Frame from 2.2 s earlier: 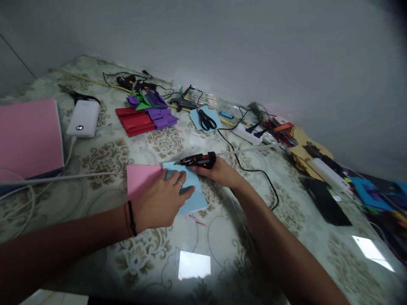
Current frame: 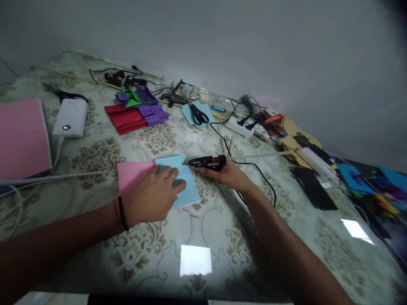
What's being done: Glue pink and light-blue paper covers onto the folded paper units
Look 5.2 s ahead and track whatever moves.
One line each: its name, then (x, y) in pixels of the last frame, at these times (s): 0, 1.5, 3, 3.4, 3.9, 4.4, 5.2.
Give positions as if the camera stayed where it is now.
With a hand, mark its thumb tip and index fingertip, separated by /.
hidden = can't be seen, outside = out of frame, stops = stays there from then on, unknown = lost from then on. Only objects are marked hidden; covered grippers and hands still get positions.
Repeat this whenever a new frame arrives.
black hot glue gun with orange trigger: (211, 163) (220, 178) (204, 210) (216, 207) (231, 204) (231, 201) (191, 159)
left hand: (175, 195)/(180, 187) (175, 195)/(176, 189) (170, 188)/(175, 186) stops
right hand: (199, 170)/(197, 168) (207, 187)/(208, 188) (193, 214)/(193, 215) (205, 211)/(213, 216) (214, 207)/(229, 212) (215, 205)/(230, 210) (184, 168)/(179, 162)

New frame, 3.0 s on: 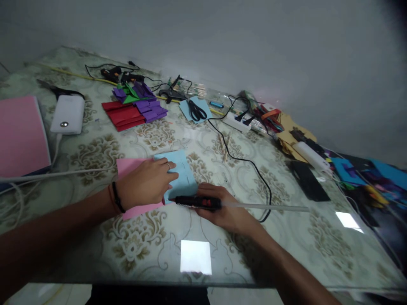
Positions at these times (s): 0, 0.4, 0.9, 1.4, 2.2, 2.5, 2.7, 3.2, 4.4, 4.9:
black hot glue gun with orange trigger: (202, 202) (215, 200) (228, 197) (229, 193) (190, 154) (180, 152) (181, 154) (195, 162) (218, 185) (198, 189)
left hand: (169, 183)/(174, 181) (169, 184)/(175, 180) (169, 184)/(175, 180) (168, 183)/(174, 180) (166, 183)/(174, 180) (167, 184)/(173, 180) (167, 185)/(172, 181) (165, 185)/(170, 185) (167, 183)/(165, 186) (164, 181)/(163, 186)
right hand: (192, 207)/(191, 208) (204, 204)/(212, 208) (212, 200)/(227, 204) (213, 198)/(228, 202) (182, 163)/(177, 157) (173, 161)/(170, 157) (175, 162)/(171, 157) (189, 170)/(185, 167) (205, 194)/(208, 193) (191, 198)/(190, 195)

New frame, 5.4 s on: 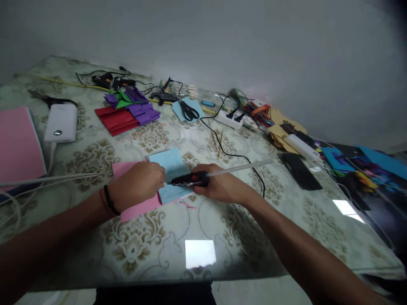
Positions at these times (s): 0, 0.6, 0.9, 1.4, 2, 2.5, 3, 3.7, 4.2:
black hot glue gun with orange trigger: (194, 180) (195, 160) (197, 159) (212, 161) (230, 167) (230, 162) stops
right hand: (192, 186)/(189, 185) (191, 166)/(190, 165) (191, 165)/(193, 165) (201, 170)/(197, 166) (237, 174)/(236, 166) (192, 181)/(181, 163) (192, 188)/(178, 152) (190, 189)/(176, 152) (191, 189)/(174, 165)

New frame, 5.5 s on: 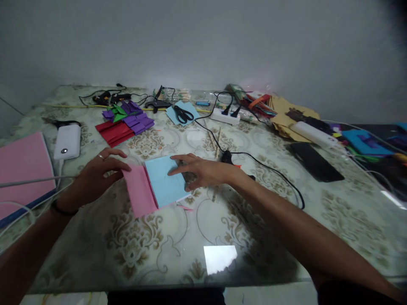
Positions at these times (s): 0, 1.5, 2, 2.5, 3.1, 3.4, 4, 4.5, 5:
paper booklet with pink and light-blue covers: (156, 185) (168, 182) stops
left hand: (124, 169)/(128, 171) (162, 163)/(165, 165) (162, 163)/(165, 164) (162, 164)/(166, 164) (173, 187)/(170, 169) (172, 186)/(170, 167) (171, 184)/(167, 166) (164, 179)/(163, 161) (157, 176)/(151, 166)

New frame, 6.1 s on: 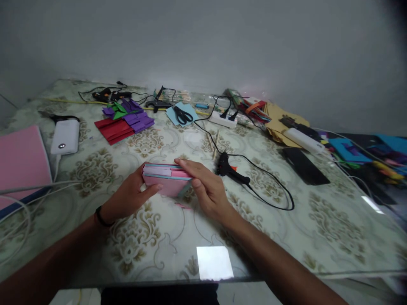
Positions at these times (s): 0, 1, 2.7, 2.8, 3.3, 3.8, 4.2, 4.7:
paper booklet with pink and light-blue covers: (169, 178) (160, 214) (175, 179) (176, 185) (175, 199) (169, 194) (169, 208) (164, 210)
left hand: (162, 183)/(164, 170) (168, 198)/(172, 186) unknown
right hand: (194, 181)/(175, 163) (182, 183)/(163, 169) (185, 183)/(182, 179) (185, 185)/(184, 176) (185, 183)/(183, 173) (186, 182)/(188, 190) (179, 186)/(178, 189) (177, 184)/(177, 190)

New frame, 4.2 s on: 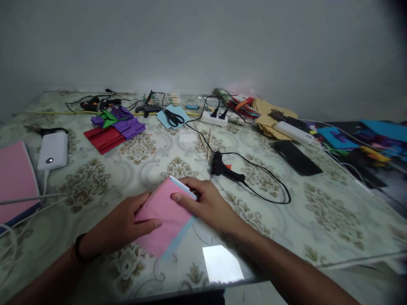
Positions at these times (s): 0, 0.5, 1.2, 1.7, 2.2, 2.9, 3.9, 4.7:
paper booklet with pink and light-blue covers: (163, 217) (159, 219) (159, 227) (157, 235) (159, 231) (158, 235) (154, 227) (150, 216)
left hand: (162, 221)/(163, 209) (162, 207)/(163, 197) (158, 198)/(156, 204) (157, 199)/(152, 212) unknown
right hand: (171, 192)/(171, 195) (170, 191)/(171, 196) (166, 207)/(168, 205) (165, 204)/(178, 208) (161, 212)/(172, 212) (169, 245)/(168, 225) (163, 245)/(163, 217) (172, 222)/(170, 208)

